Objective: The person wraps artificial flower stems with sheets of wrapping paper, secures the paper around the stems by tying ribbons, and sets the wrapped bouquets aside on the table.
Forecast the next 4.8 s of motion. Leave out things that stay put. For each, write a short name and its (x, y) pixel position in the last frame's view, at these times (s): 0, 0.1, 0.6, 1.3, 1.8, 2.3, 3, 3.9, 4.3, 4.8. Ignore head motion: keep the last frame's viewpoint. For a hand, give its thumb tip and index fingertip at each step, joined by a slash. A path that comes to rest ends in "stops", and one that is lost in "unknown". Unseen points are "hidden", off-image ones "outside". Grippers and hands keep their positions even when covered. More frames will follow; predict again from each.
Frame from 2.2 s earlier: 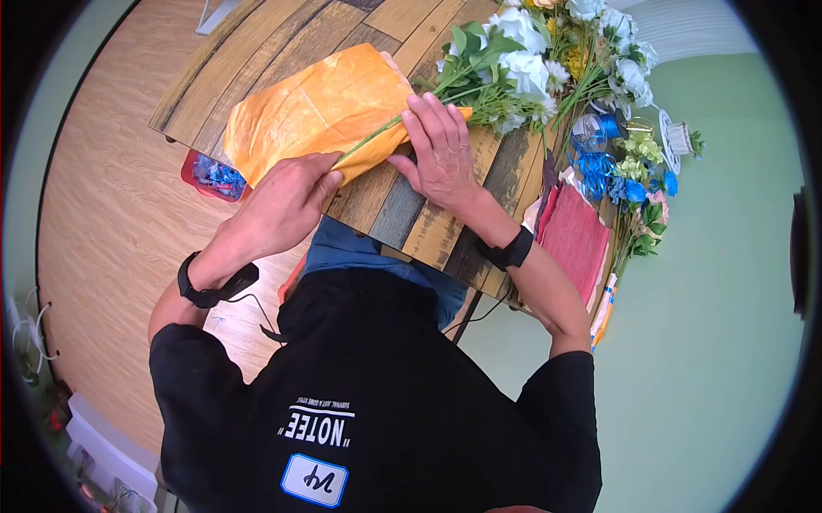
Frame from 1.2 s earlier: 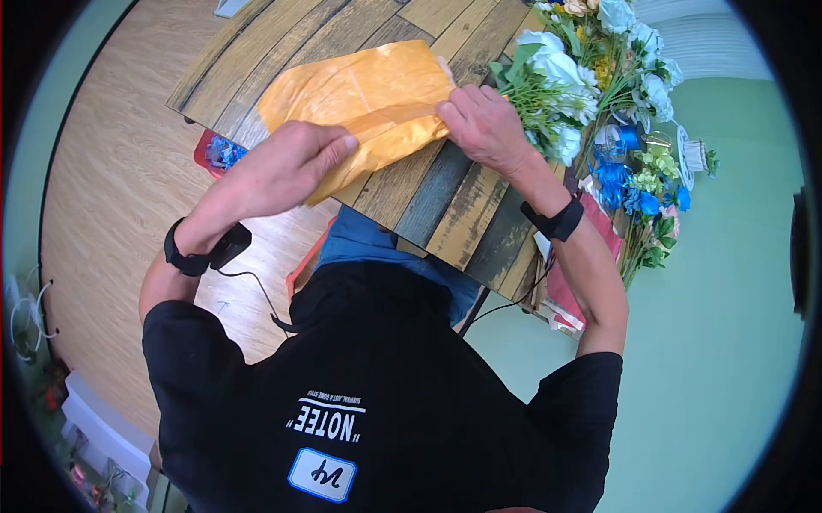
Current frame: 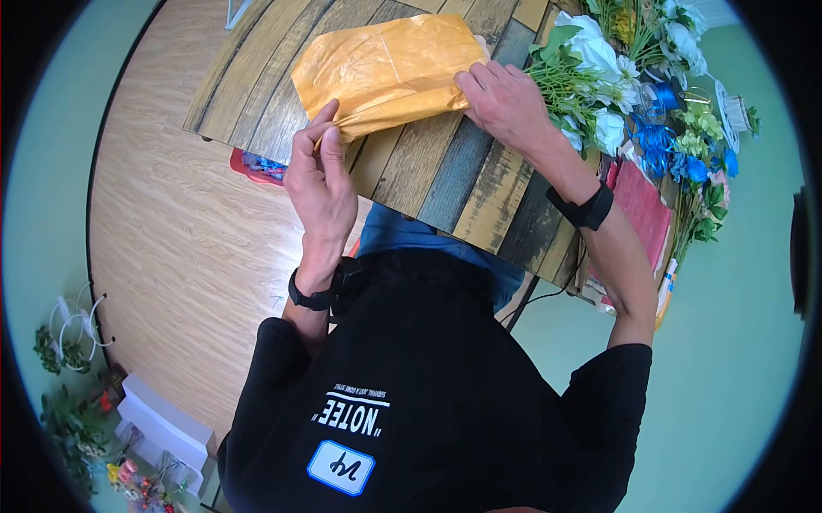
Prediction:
orange wrapping paper sheet: (390, 74) (392, 74) (391, 69) (399, 67) (392, 62) (386, 60) (407, 42) (481, 63) (504, 87) (525, 85)
white artificial rose bouquet: (581, 85) (581, 85) (582, 87) (593, 92) (578, 89) (574, 86) (609, 87) (667, 135) (666, 129) (675, 161)
left hand: (333, 127)/(337, 124) (332, 128)/(337, 123) (353, 143)/(356, 107) (385, 119)/(380, 95) (390, 113)/(366, 106) (388, 112)/(358, 104) (369, 66)/(385, 33) (444, 63)/(432, 56) (503, 91)/(467, 67) (501, 76)/(487, 41)
right hand: (466, 96)/(468, 86) (468, 95)/(470, 88) (469, 100)/(472, 86) (466, 104)/(475, 88) (455, 101)/(463, 74) (452, 98)/(458, 78) (461, 66)/(467, 42) (523, 92)/(529, 72) (532, 95)/(547, 80) (541, 106)/(563, 96)

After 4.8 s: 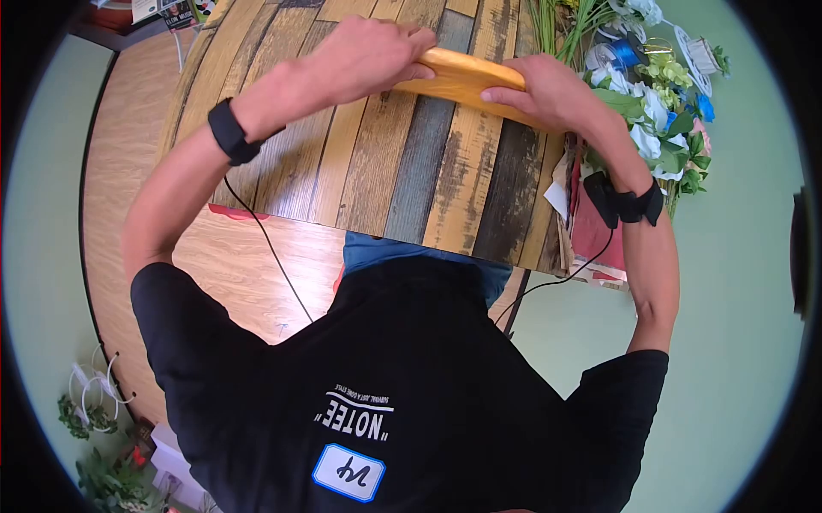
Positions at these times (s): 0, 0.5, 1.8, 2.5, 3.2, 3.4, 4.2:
orange wrapping paper sheet: (462, 80) (508, 95) (534, 124) (534, 138) (561, 149) (561, 149) (583, 151)
white artificial rose bouquet: (640, 126) (672, 160) (676, 193) (681, 188) (675, 227) (671, 230) (650, 253)
left hand: (433, 77)/(412, 44) (464, 86)/(473, 52) (487, 107)/(493, 80) (516, 140)/(495, 131) (511, 113)/(520, 107) (505, 114)/(512, 104) (534, 92)/(536, 81)
right hand: (483, 98)/(507, 81) (529, 119)/(550, 109) (561, 157)/(577, 147) (574, 162)/(583, 141) (585, 199)/(593, 179) (582, 201)/(590, 177) (591, 208)/(586, 190)

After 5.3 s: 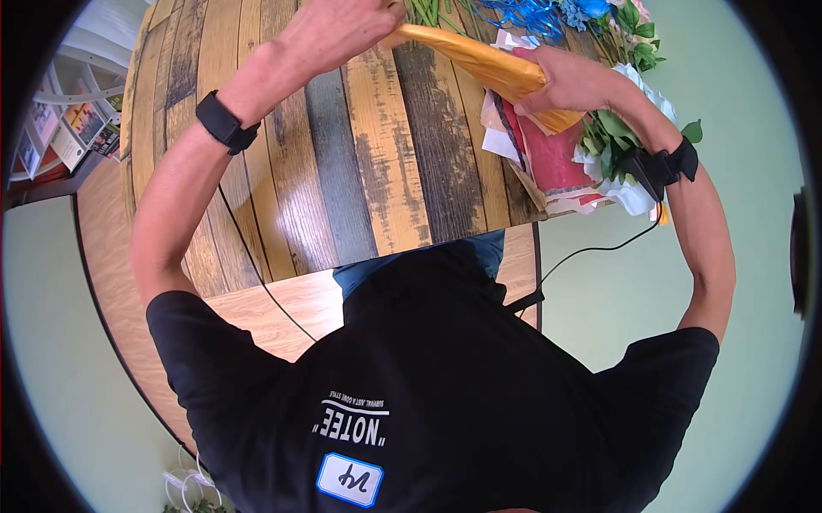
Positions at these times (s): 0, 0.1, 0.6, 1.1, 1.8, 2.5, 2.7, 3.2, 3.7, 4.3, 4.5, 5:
orange wrapping paper sheet: (485, 64) (491, 64) (508, 98) (493, 90) (514, 89) (502, 95) (511, 85) (522, 88) (495, 72) (445, 87) (437, 79) (473, 89)
white artificial rose bouquet: (627, 144) (622, 152) (629, 175) (638, 141) (632, 152) (638, 152) (640, 157) (640, 163) (643, 125) (620, 100) (632, 94) (640, 121)
left hand: (372, 34)/(379, 19) (393, 18)/outside (432, 58)/(444, 42) (436, 83)/(438, 62) (449, 72)/(441, 56) (408, 67)/(413, 52) (429, 48)/(447, 25) (440, 53)/(445, 44) (414, 60)/(412, 52) (366, 97)/(361, 93) (344, 82)/(343, 75) (398, 76)/(402, 60)
right hand: (525, 113)/(516, 87) (529, 116)/(519, 87) (544, 152)/(533, 132) (523, 120)/(523, 94) (550, 125)/(551, 110) (537, 130)/(534, 106) (544, 130)/(545, 108) (557, 146)/(553, 119) (525, 92)/(533, 62) (501, 88)/(491, 59) (497, 88)/(484, 69) (515, 125)/(514, 115)

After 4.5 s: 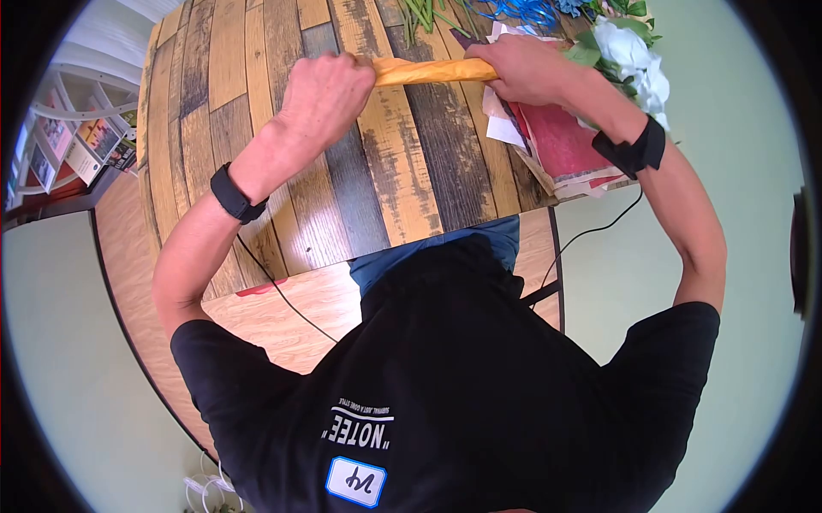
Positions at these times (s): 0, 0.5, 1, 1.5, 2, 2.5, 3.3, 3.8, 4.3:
orange wrapping paper sheet: (434, 72) (468, 77) (463, 72) (471, 70) (445, 58) (433, 54) (459, 90) (560, 158) (544, 200)
white artificial rose bouquet: (623, 67) (634, 92) (627, 83) (647, 101) (642, 54) (645, 41) (620, 23) (694, 93) (688, 96)
left hand: (346, 81)/(344, 74) (395, 71)/(397, 55) (413, 93)/(406, 86) (401, 64)/(405, 59) (410, 89)/(393, 94) (379, 80)/(375, 59) (469, 112)/(453, 103) (528, 187)/(521, 174) (548, 215)/(537, 197)
right hand: (493, 75)/(478, 58) (513, 109)/(512, 100) (499, 89)/(506, 71) (518, 98)/(529, 85) (509, 50)/(516, 45) (502, 59)/(502, 50) (504, 88)/(507, 41) (617, 119)/(581, 110) (610, 118)/(588, 151)

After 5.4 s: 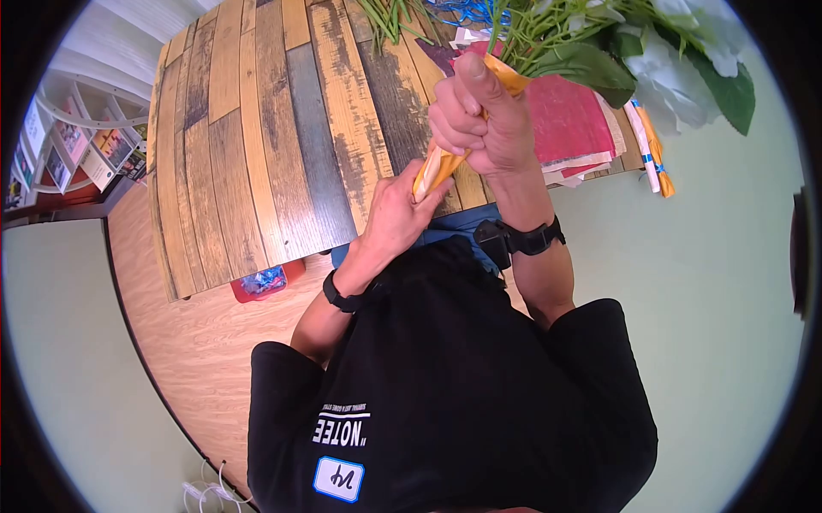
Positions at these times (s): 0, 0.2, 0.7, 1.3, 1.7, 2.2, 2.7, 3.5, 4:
orange wrapping paper sheet: (439, 164) (436, 166) (433, 127) (432, 142) (422, 136) (412, 157) (413, 150) (359, 160) (361, 105)
white artificial rose bouquet: (629, 46) (618, 41) (622, 33) (576, 10) outside outside outside outside outside
left hand: (449, 188)/(433, 174) (469, 183)/(457, 166) (430, 151)/(414, 146) (452, 178)/(443, 183) (426, 168)/(411, 166) (422, 188)/(413, 178) (413, 184)/(404, 180) (375, 172)/(372, 154) (385, 97)/(390, 119)
right hand: (479, 57)/(479, 112) (451, 53)/(461, 108) outside/(462, 38) (466, 20)/(453, 67) (442, 5)/(427, 54) (404, 37)/(416, 75) (409, 40)/(421, 79) (320, 69)/(353, 100) (317, 13)/(350, 37)

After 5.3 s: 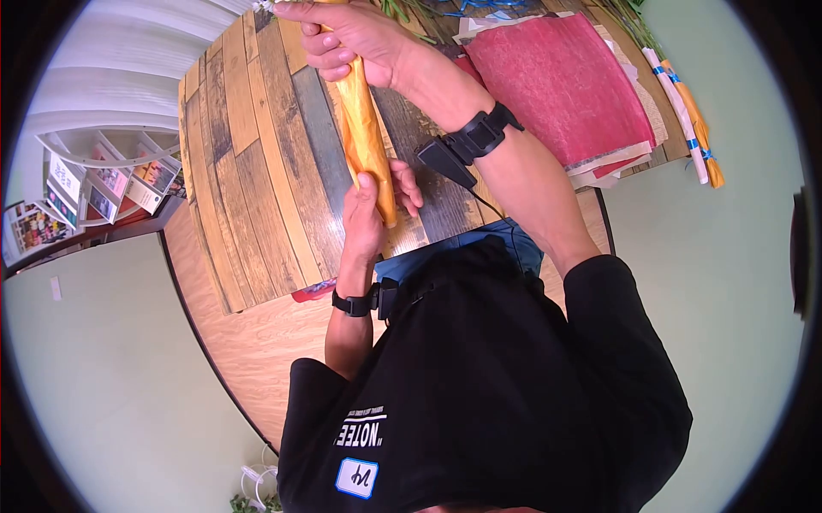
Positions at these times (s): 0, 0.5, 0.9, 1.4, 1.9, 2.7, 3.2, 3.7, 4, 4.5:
orange wrapping paper sheet: (361, 118) (361, 122) (363, 122) (365, 117) (372, 110) (356, 164) (352, 199) (326, 198) (321, 187) (314, 192)
white artificial rose bouquet: hidden hidden hidden hidden hidden outside (239, 46) (249, 70) (259, 65) (251, 86)
left hand: (358, 172)/(405, 165) (361, 173)/(393, 165) (364, 181)/(392, 169) (383, 192)/(364, 168) (390, 193)/(368, 164) (378, 205)/(386, 169) (354, 177)/(383, 179) (331, 186)/(350, 188) (327, 181)/(345, 179) (309, 184)/(329, 183)
right hand: (278, 13)/(328, 28) (274, 21)/(324, 32) (277, 12)/(327, 34) (295, 5)/(334, 27) outside/(349, 11) (263, 81)/(310, 94) (262, 150)/(285, 148) (263, 162)/(296, 165) (265, 149)/(292, 159) (282, 156)/(307, 150)

